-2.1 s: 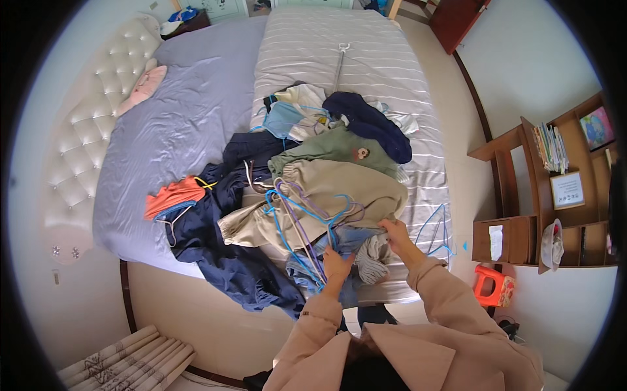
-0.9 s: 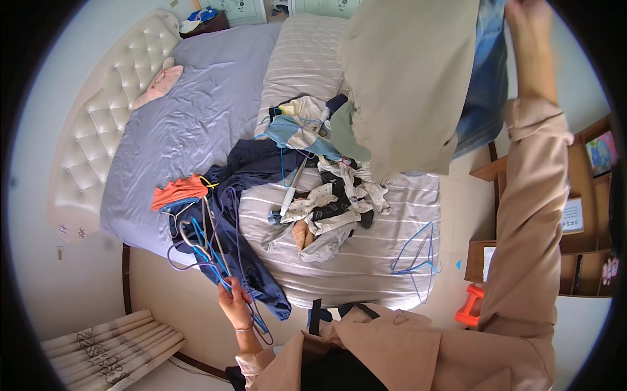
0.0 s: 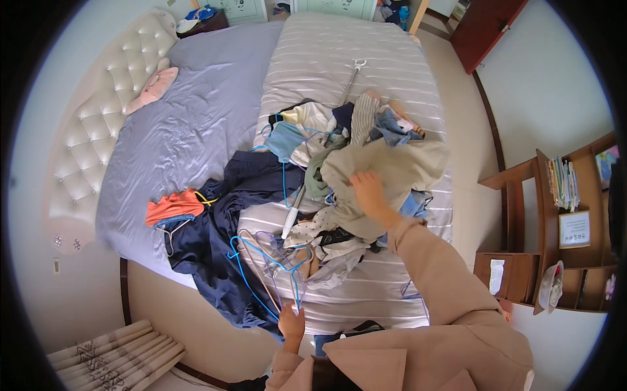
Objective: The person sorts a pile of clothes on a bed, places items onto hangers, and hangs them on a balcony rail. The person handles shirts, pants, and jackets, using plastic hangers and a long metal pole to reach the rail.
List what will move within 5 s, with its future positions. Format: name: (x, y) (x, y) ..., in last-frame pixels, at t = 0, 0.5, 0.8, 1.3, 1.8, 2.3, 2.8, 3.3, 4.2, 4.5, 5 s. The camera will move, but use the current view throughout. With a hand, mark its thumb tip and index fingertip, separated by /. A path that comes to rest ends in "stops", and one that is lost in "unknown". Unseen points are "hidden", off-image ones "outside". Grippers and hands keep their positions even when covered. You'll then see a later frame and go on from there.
khaki pants: (377, 178) (400, 230) (398, 234) (387, 232) (374, 249) (375, 259) (446, 83) (377, 96) stops
blue plaid shirt: (409, 205) (409, 205) (409, 205) (409, 205) (409, 205) (409, 205) (409, 205) (402, 176) (345, 141) (372, 57) (372, 57)
striped shirt: (364, 119) (364, 119) (364, 119) (364, 119) (364, 119) (364, 119) (364, 119) (364, 119) (364, 137) (363, 142) (392, 177)
dark blue hanger: hidden (374, 238) (360, 253) (358, 254) (352, 237) (266, 289) (292, 313) (304, 310) (310, 302) (307, 290) (293, 300)
left hand: (302, 308)/(294, 303) (356, 251)/(343, 233) (352, 260)/(342, 259) (338, 261)/(330, 261) (311, 261)/(313, 260) (194, 257)/(210, 265) (274, 286)/(282, 287) (302, 292)/(302, 291) (310, 302)/(304, 304) (304, 300)/(311, 305) (296, 299)/(298, 301)
right hand: (357, 191)/(352, 179) (415, 274)/(411, 268) (407, 267)/(409, 279) (402, 237)/(410, 222) (394, 241)/(388, 243) (396, 307)/(397, 305) outside (383, 203)/(388, 198) (397, 81)/(399, 82) (358, 145)/(364, 129) (383, 144)/(384, 139)

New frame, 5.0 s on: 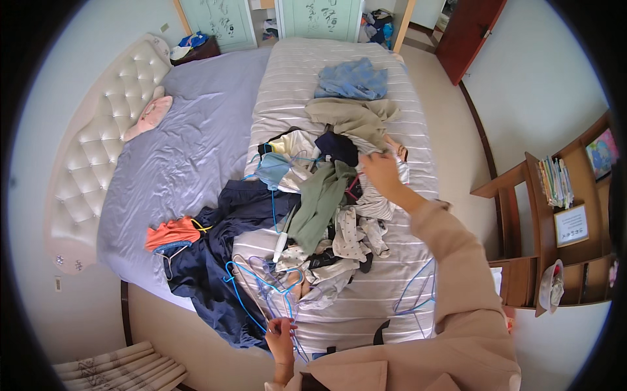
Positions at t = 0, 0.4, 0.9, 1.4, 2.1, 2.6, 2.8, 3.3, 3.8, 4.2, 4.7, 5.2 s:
green sweatshirt: (318, 203) (328, 258) (297, 222) (309, 242) (309, 242) (309, 242) (297, 238) (295, 239) (351, 287) (368, 288) (365, 298) (373, 315)
striped shirt: (375, 198) (406, 248) (372, 257) (372, 278) (348, 279) (393, 179) stops
magenta hanger: (353, 188) (397, 239) (373, 304) (366, 305) (189, 293) (271, 324) (281, 326) (245, 337) (323, 283) (327, 269) (336, 297) (328, 297)
blue hanger with metal hook: hidden (286, 224) (242, 191) (280, 205) (280, 205) (280, 205) (280, 205) (310, 243) (348, 290) (347, 269) (346, 292) (330, 279)
left hand: (287, 318)/(289, 320) (347, 267)/(333, 263) (318, 246)/(308, 238) (352, 321)/(353, 312) (164, 319)/(179, 329) (267, 332)/(274, 327) (266, 347)/(268, 331) (243, 336)/(214, 322) (322, 302)/(315, 291) (331, 302)/(325, 299) (342, 312)/(336, 310) (328, 339)/(323, 343)
right hand: (365, 168)/(365, 163) (416, 229)/(422, 217) (375, 288)/(374, 279) (391, 275)/(396, 262) (373, 278)/(377, 276) (350, 199)/(360, 173) (305, 234)/(305, 220) (287, 253)/(288, 249) (362, 279)/(369, 280) (362, 250)/(368, 256) (366, 271)/(369, 262) (365, 255)/(375, 228)

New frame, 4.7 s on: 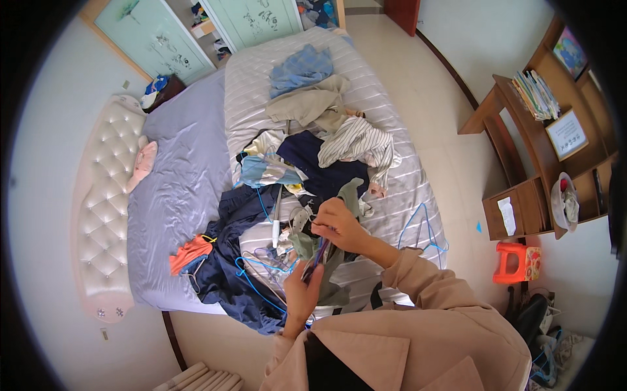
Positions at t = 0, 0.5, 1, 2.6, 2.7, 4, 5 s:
green sweatshirt: (323, 249) (318, 254) (284, 280) (287, 267) (289, 263) (351, 212) (350, 192)
magenta hanger: (315, 259) (299, 280) (235, 310) (227, 271) (231, 269) (257, 298) (302, 266)
blue hanger with metal hook: (321, 252) (298, 245) (259, 265) (252, 248) (261, 234) hidden (396, 142)
left hand: (317, 269)/(314, 269) (292, 288)/(293, 294) (251, 315)/(247, 314) (232, 297)/(237, 299) (232, 294)/(236, 296) (265, 312)/(270, 307) (292, 288)/(291, 283)
right hand: (318, 227)/(320, 218) (311, 213)/(311, 188) (298, 201)/(294, 196) (308, 202)/(309, 204) (311, 194)/(311, 196) (347, 180)/(339, 168) (399, 143)/(401, 141)

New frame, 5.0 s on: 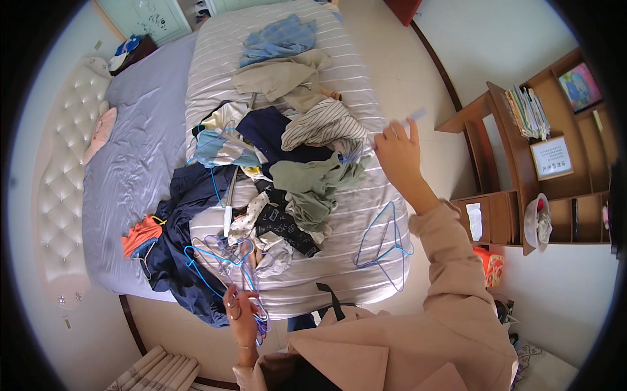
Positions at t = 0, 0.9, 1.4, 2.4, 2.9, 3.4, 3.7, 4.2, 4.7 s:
light blue and white shirt: (223, 149) (223, 149) (223, 149) (231, 150) (233, 151) (227, 132) (298, 143) stops
magenta hanger: (251, 288) (284, 283) (351, 261) (348, 252) stops
blue hanger with metal hook: (377, 142) (365, 98) (396, 220) (376, 235) (363, 244) stops
light blue hanger: (215, 184) (215, 184) (215, 184) (215, 184) (221, 183) (192, 140) (243, 188) (385, 239) (369, 253)
left hand: (241, 294)/(241, 286) (256, 285)/(267, 283) (328, 254)/(327, 257) (227, 242)/(232, 242) (241, 197)/(242, 207) (210, 198)/(215, 205) (260, 274)/(259, 275) (241, 250)/(237, 242) (246, 258)/(245, 256)
right hand: (379, 141)/(382, 139) (395, 112)/(394, 105) (415, 227)/(410, 227) (268, 170)/(267, 166) (392, 294)/(396, 287) (292, 225)/(294, 212) (265, 194)/(273, 187) (389, 257)/(395, 254) (315, 139)/(313, 125)

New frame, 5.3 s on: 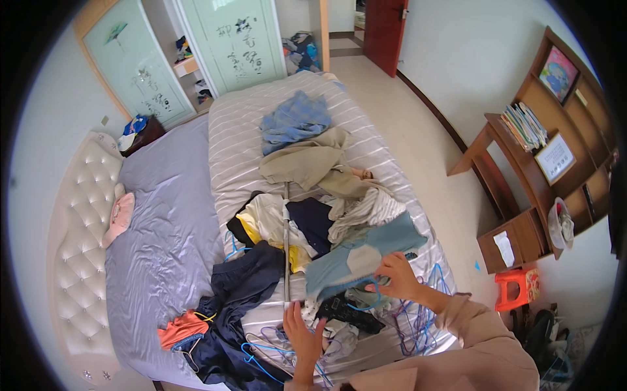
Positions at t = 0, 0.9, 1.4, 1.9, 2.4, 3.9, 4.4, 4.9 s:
small navy garment: (312, 223) (312, 223) (312, 223) (302, 255) (315, 291) stops
light blue and white shirt: (362, 256) (265, 327) (254, 213) stops
light grey garment: hidden hidden hidden (322, 222) (315, 232) (330, 296) (336, 332) (257, 297)
light blue hanger: (370, 289) (449, 284) (434, 304) stops
pale grey hanger: hidden hidden hidden hidden hidden (345, 282) (372, 268) (485, 302)
left hand: (324, 321)/(298, 304) (241, 296)/(236, 293) (252, 267)/(252, 271) (321, 362)/(317, 359) (324, 336)/(316, 330) (320, 365)/(314, 359) (304, 390)/(299, 381) (246, 296)/(244, 286)
right hand: (372, 284)/(381, 279) (446, 301)/(446, 304) (365, 254)/(365, 256) (320, 261)/(318, 259) (319, 211)/(318, 198) (353, 299)/(363, 269) (383, 232)/(380, 233) (470, 277)/(466, 272)

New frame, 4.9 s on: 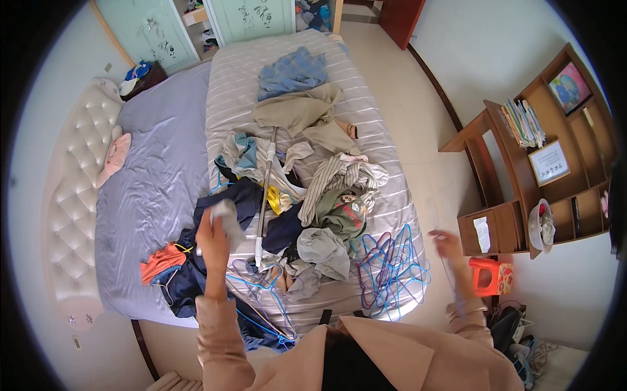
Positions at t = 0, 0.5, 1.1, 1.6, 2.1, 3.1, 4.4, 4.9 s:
small navy garment: (284, 230) (284, 230) (287, 229) (281, 252) (311, 257) (315, 215) (290, 220) (290, 220)
light grey garment: (226, 223) (276, 152) (276, 152) (276, 152) (276, 152) (276, 152) hidden hidden
white and yellow shirt: (278, 191) (278, 191) (278, 191) (278, 191) (278, 191) (278, 191) (265, 110) (235, 186)
light blue hanger: hidden hidden (304, 207) (298, 221) (311, 241) (372, 276) (379, 271) (379, 271)
lavender hanger: hidden hidden hidden hidden hidden hidden (269, 80) (265, 148)
left hand: (215, 217)/(215, 209) (260, 215)/(251, 207) (274, 252)/(266, 250) (251, 254)/(246, 253) (329, 307)/(324, 301) (312, 246)/(303, 229) (261, 268)/(259, 264) (228, 165)/(188, 164)
right hand: (433, 240)/(430, 234) (306, 224)/(302, 218) (310, 194)/(313, 198) (298, 206)/(306, 207) (301, 211)/(309, 211) (358, 264)/(366, 258) (297, 124)/(297, 120) (320, 190)/(318, 180)

